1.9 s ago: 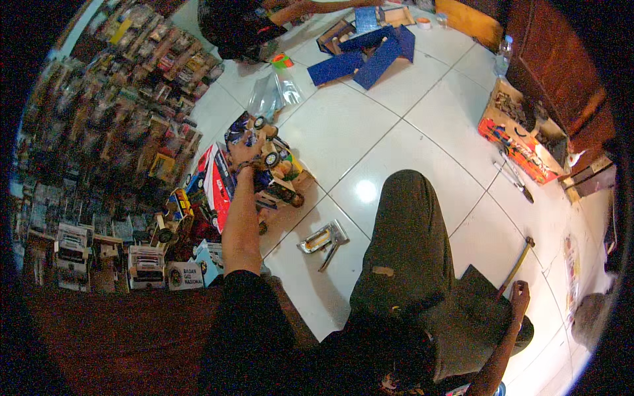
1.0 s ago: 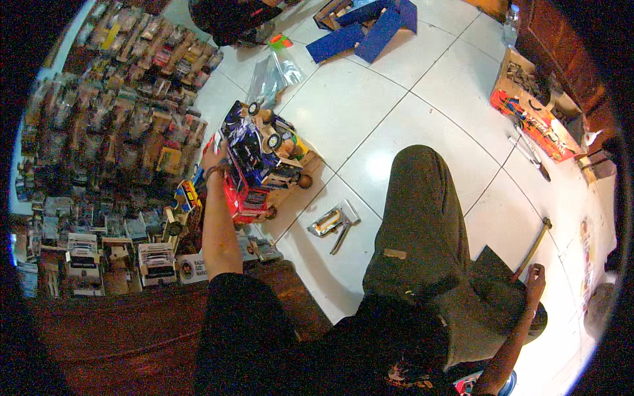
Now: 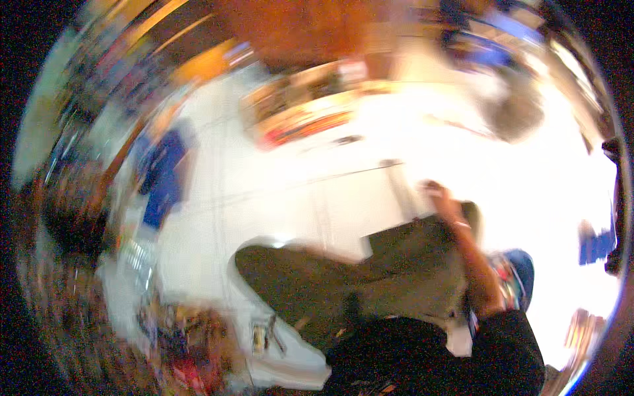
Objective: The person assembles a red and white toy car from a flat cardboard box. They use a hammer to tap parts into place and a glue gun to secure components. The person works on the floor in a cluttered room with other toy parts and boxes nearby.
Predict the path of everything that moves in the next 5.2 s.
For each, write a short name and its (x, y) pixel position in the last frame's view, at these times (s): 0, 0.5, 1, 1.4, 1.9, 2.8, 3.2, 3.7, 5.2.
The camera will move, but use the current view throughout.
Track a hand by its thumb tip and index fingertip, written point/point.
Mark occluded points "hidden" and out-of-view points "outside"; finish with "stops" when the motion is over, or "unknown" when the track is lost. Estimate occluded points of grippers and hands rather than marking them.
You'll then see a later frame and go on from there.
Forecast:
red and white toy bus with cartoon eyes: hidden hidden hidden hidden (540, 235) (304, 215) (306, 205) (302, 206) (367, 222)
left hand: (173, 325)/(160, 322) (265, 203)/(263, 193) (317, 221)/(320, 211) (330, 223)/(328, 205) (405, 271)/(427, 230) (349, 261)/(326, 218) (336, 253)/(322, 217) (323, 257)/(305, 219) (337, 242)/(326, 213)
right hand: (433, 192)/(429, 190) (583, 227)/(586, 225) unknown

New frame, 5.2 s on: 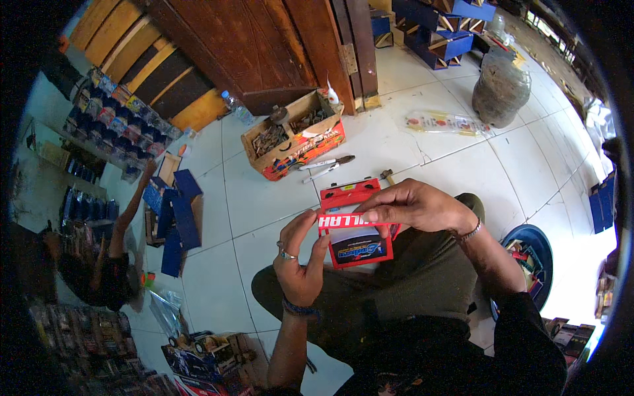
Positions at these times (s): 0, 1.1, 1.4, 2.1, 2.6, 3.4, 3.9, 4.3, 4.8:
red and white toy bus with cartoon eyes: (357, 226) (356, 223) (359, 224) (360, 221) (367, 224) (363, 220) (366, 220) (371, 216) (373, 216)
metal staple gun with yellow trim: hidden (285, 350) (285, 350) (285, 350) (285, 350) (275, 360) (289, 284) (325, 258) (336, 253)
red BISMILLAH sign strip: (347, 220) (358, 230) (361, 231) (366, 226) (384, 205) (376, 219) (384, 217) (388, 217) (390, 221)
left hand: (323, 238)/(310, 214) (329, 247)/(314, 230) (331, 250)/(319, 233) (337, 247)/(328, 233) (249, 308)/(240, 301) (280, 359)/(265, 356) (302, 302)/(298, 283) (327, 278)/(321, 279) (333, 274)/(326, 272)
right hand: (369, 216)/(358, 218) (390, 240)/(389, 213) (392, 238)/(391, 213) (387, 235)/(385, 208) (402, 213)/(400, 195) (394, 227)/(391, 203) (398, 225)/(396, 201) (401, 226)/(402, 205) (397, 233)/(403, 208)

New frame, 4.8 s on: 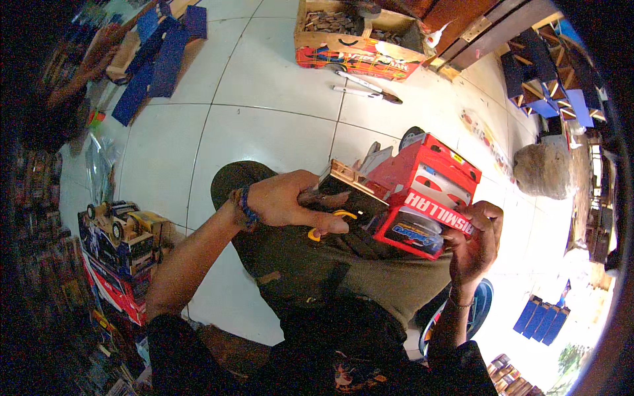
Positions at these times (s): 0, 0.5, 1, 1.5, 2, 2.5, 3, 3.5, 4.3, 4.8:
metal staple gun with yellow trim: (347, 198) (342, 200) (321, 205) (324, 211) (331, 213) (341, 214) (335, 216) (335, 219) (338, 219) (341, 220)
red BISMILLAH sign strip: (439, 213) (430, 217) (418, 218) (421, 222) (426, 223) (433, 223) stops
left hand: (335, 227)/(318, 212) (336, 230)/(341, 194) (310, 236)/(328, 196) (314, 240)/(329, 200) (320, 246)/(340, 207) (335, 244)/(346, 216) (333, 246)/(347, 212) (338, 244)/(351, 212) (345, 237)/(341, 205) (348, 237)/(344, 211)
right hand: (437, 231)/(460, 212) (431, 235)/(450, 212) (417, 237)/(446, 211) (430, 249)/(447, 218) (439, 248)/(450, 219) (433, 247)/(457, 218) (441, 243)/(453, 218) (427, 246)/(452, 218) (428, 247)/(453, 218) (444, 241)/(455, 221)

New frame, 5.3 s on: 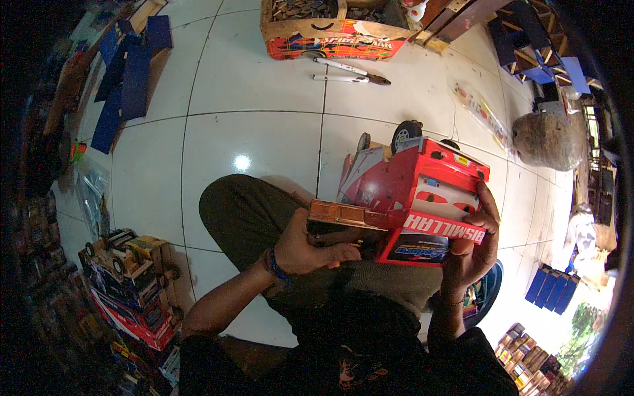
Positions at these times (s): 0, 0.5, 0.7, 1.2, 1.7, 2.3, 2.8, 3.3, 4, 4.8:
left hand: (352, 251)/(347, 214) (349, 254)/(354, 216) (350, 254)/(352, 213) (349, 256)/(357, 218) (339, 249)/(351, 213) (351, 256)/(361, 220) (358, 259)/(365, 224) (355, 258)/(360, 227) (360, 249)/(364, 231) (340, 255)/(331, 244)
right hand: (450, 247)/(466, 216) (456, 253)/(467, 215) (455, 252)/(467, 215) (457, 249)/(467, 217) (455, 252)/(466, 216) (461, 234)/(466, 219) (463, 238)/(468, 217) (461, 248)/(467, 218) (459, 253)/(467, 221) (470, 243)/(473, 215)

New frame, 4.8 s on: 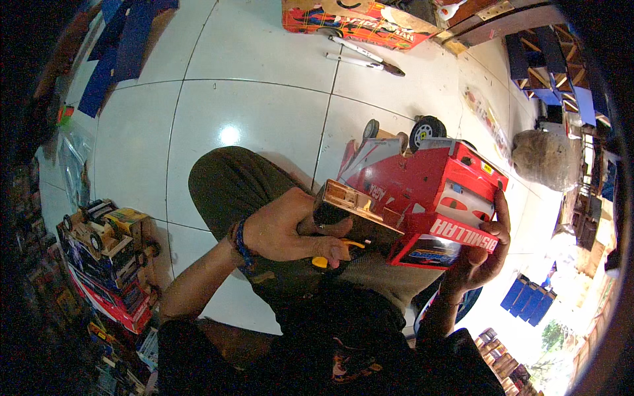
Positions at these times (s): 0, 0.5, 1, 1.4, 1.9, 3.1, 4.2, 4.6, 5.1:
red and white toy bus with cartoon eyes: (431, 198) (429, 198) (428, 200) (429, 201) (431, 195) (423, 201) (407, 175) (405, 167) (409, 172)
metal staple gun with yellow trim: (357, 220) (360, 222) (359, 221) (358, 226) (356, 227) (340, 123) (388, 47) (372, 40) (373, 41)
red BISMILLAH sign strip: (464, 234) (463, 234) (459, 238) (460, 238) (459, 227) (424, 172) (463, 166) (460, 166) (468, 178)
left hand: (347, 250)/(335, 236) (343, 259)/(329, 242) (365, 252)/(361, 222) (360, 262)/(352, 223) (360, 257)/(359, 216) (383, 162)/(356, 134) (407, 80)/(378, 61) (370, 74)/(361, 48) (380, 71)/(364, 58)
right hand: (481, 252)/(482, 223) (480, 253)/(481, 224) (473, 245)/(481, 225) (473, 245)/(482, 223) (484, 254)/(482, 214) (479, 215)/(439, 224) (465, 177)/(441, 145) (451, 177)/(431, 145) (448, 192)/(436, 173)

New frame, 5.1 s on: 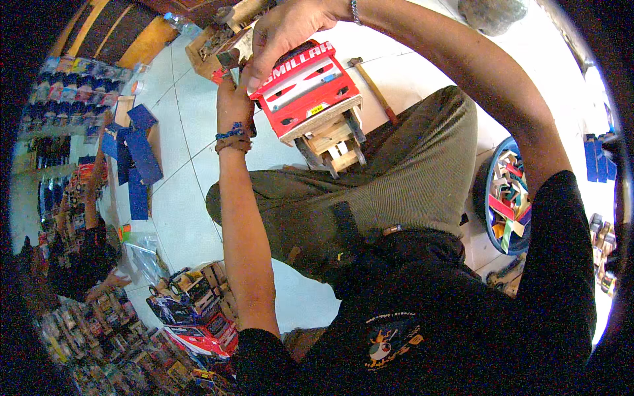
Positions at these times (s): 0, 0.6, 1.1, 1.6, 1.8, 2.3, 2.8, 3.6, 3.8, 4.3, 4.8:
red and white toy bus with cartoon eyes: (309, 99) (311, 107) (310, 109) (300, 105) (291, 96) (294, 97) (281, 95) (280, 108) (282, 111) (280, 105) (289, 95)
metal staple gun with yellow trim: (234, 59) (239, 61) (253, 77) (244, 79) (232, 93) (242, 168) (266, 180) (274, 155) (274, 156) (278, 162) (268, 165)
red BISMILLAH sign strip: (293, 64) (295, 72) (307, 101) (289, 87) (292, 89) (295, 90) (290, 86) (293, 100) (295, 104) (294, 93) (293, 92)
left hand: (247, 69)/(247, 69) (253, 70)/(255, 72) (264, 84)/(262, 86) (259, 82)/(259, 84) (248, 97)/(250, 97) (241, 175)/(240, 170) (271, 198)/(269, 174) (278, 170)/(289, 146) (277, 169)/(290, 147) (286, 173)/(298, 153) (281, 176)/(286, 154)
right hand: (258, 87)/(286, 83) (261, 98)/(283, 87) (272, 80)/(284, 83) (279, 96)/(280, 85) (282, 97)/(283, 87) (280, 99)/(287, 89) (287, 91)/(289, 81) (298, 95)/(291, 84) (300, 98)/(293, 88) (282, 84)/(296, 84) outside/(315, 54)

